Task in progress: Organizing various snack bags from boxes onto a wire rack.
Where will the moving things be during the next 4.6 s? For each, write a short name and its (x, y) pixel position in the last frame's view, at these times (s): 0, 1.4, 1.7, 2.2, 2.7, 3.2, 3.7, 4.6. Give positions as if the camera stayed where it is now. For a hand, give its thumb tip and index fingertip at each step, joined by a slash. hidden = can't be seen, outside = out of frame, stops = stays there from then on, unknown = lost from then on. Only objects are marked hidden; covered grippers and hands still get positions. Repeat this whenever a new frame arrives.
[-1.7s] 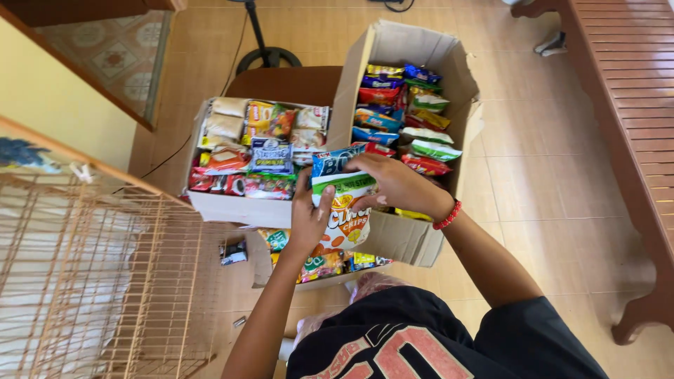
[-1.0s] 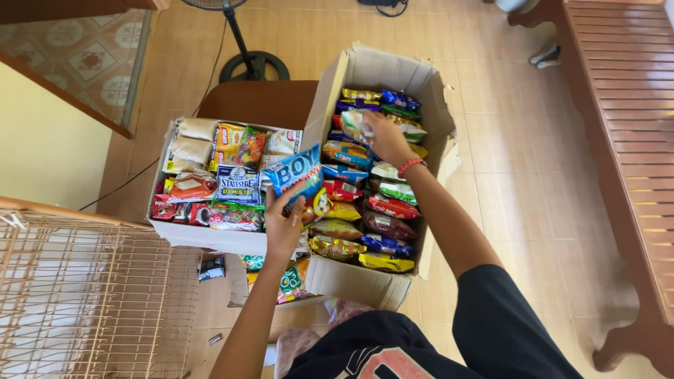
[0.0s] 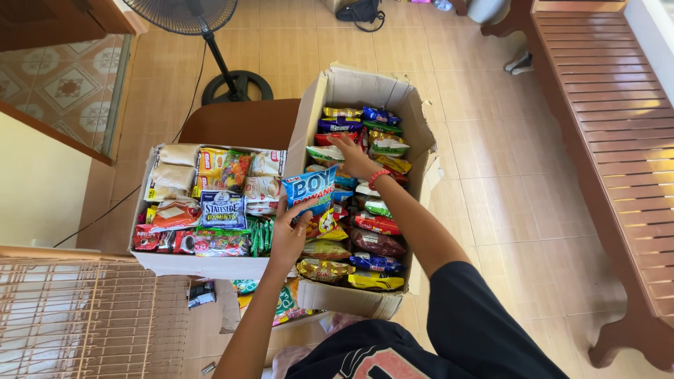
blue Boy Bawang bag: (311, 192) (356, 164) (361, 164) (365, 166) (368, 166) (411, 213) stops
left hand: (313, 212)/(316, 200) (378, 209)/(366, 179) (382, 212)/(370, 179) (384, 217)/(374, 186) (354, 209)/(346, 176) (233, 281)/(234, 280) outside outside
right hand: (330, 164)/(328, 136) (395, 180)/(376, 159) (393, 179)/(381, 160) (389, 182)/(382, 167) (367, 174)/(359, 156) (235, 282)/(235, 272) outside outside

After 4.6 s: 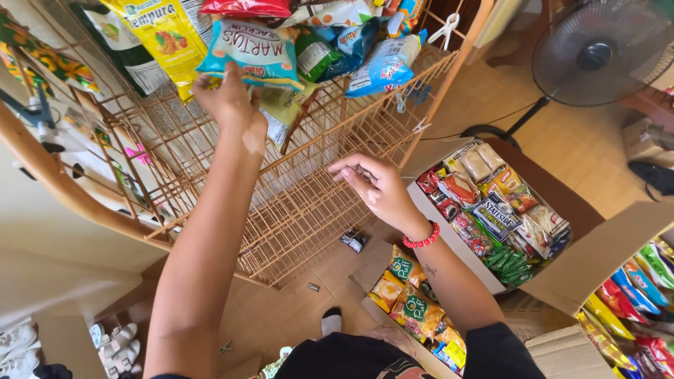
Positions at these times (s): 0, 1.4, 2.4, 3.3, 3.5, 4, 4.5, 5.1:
teal Marty's Cracklin' bag: (251, 53) (501, 272) (526, 259) outside outside outside outside (657, 288)
left hand: (235, 64)/(214, 72) (467, 245)/(489, 234) (477, 228)/(488, 210) (622, 324)/(662, 288) (625, 324)/(652, 290) (564, 316)/(602, 299) (549, 315)/(578, 317) (544, 319)/(577, 331)
right hand: (343, 175)/(333, 172) (489, 276)/(496, 251) (522, 262)/(533, 247) (653, 346)/outside outside outside outside (638, 302)/(643, 284)

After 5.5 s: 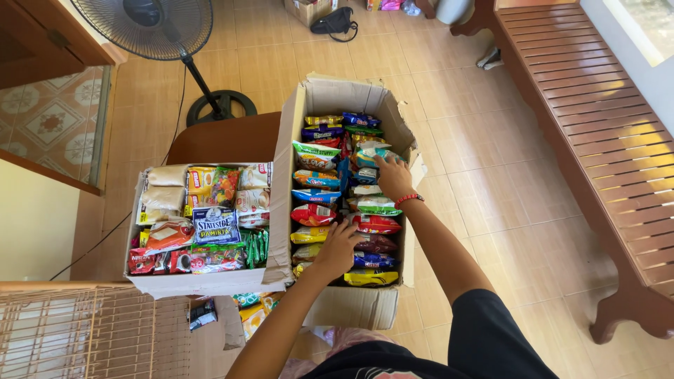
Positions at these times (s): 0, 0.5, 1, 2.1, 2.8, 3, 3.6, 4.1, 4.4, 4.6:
teal Marty's Cracklin' bag: (373, 156) (372, 211) stops
left hand: (350, 248)/(361, 238) (315, 255)/(328, 237) (149, 349)/(151, 350) outside outside outside outside outside outside outside
right hand: (384, 174)/(374, 153) (331, 192)/(313, 172) (142, 346)/(127, 343) outside outside outside outside outside outside outside

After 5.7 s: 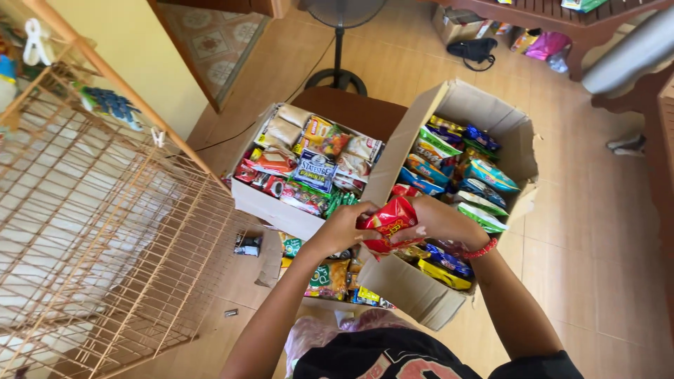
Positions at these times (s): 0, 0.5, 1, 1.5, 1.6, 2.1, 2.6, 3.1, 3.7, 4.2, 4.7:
red snack bag with yellow lettering: (389, 223) (446, 184) (460, 171) (447, 178) (453, 170) (439, 178) (441, 179) hidden hidden hidden hidden
left hand: (379, 235)/(378, 211) (394, 193)/(402, 184) (400, 197)/(406, 190) (411, 199)/(422, 193) (403, 197)/(411, 191) (400, 191)/(408, 186) (405, 193)/(416, 179) (341, 193)/(354, 183) (130, 241)/(135, 215) outside outside
right hand: (392, 240)/(390, 215) (445, 198)/(445, 180) (458, 173)/(487, 150) (443, 176)/(469, 150) (446, 179)/(470, 150) (430, 190)/(442, 170) (435, 193)/(438, 180) (406, 163)/(410, 157) (163, 220)/(164, 212) outside outside

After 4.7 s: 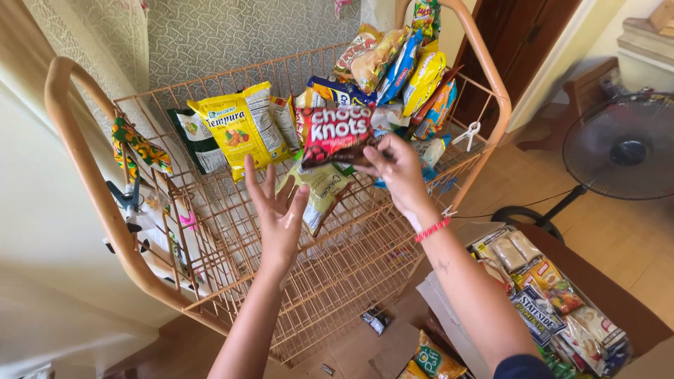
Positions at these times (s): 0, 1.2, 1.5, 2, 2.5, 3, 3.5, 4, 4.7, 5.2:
white and green Clover chips bag: outside outside outside outside outside outside outside outside (635, 336) (653, 336)
red Choco Knots bag: (337, 135) (567, 344) outside outside outside outside outside outside outside hidden
left hand: (304, 185)/(247, 156) (521, 339)/(526, 279) (576, 364)/(586, 323) outside outside outside (611, 373)/(634, 357) (596, 359)/(627, 355) (591, 355)/(634, 350) (593, 362)/(604, 349)
right hand: (368, 147)/(379, 160) (529, 351)/(534, 312) outside/(637, 357) outside outside outside outside outside (614, 345)/(625, 329) (610, 334)/(637, 328)

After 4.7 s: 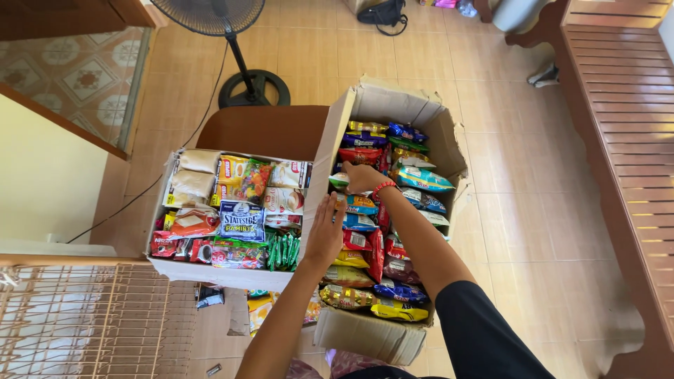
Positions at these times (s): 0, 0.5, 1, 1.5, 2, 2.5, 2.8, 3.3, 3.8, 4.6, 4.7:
white and green Clover chips bag: (341, 181) (344, 174) (359, 215) stops
pale green Oishi Cracklings bag: outside outside outside outside outside outside outside hidden outside outside (236, 360)
left hand: (335, 226)/(344, 198) (341, 226)/(340, 208) (300, 280)/(303, 258) outside outside outside outside outside outside (228, 348)/(211, 330) (217, 350)/(208, 326)
right hand: (348, 189)/(346, 167) (338, 186)/(347, 162) (324, 235)/(314, 226) outside outside outside outside outside outside (225, 313)/(230, 310) (245, 284)/(245, 278)

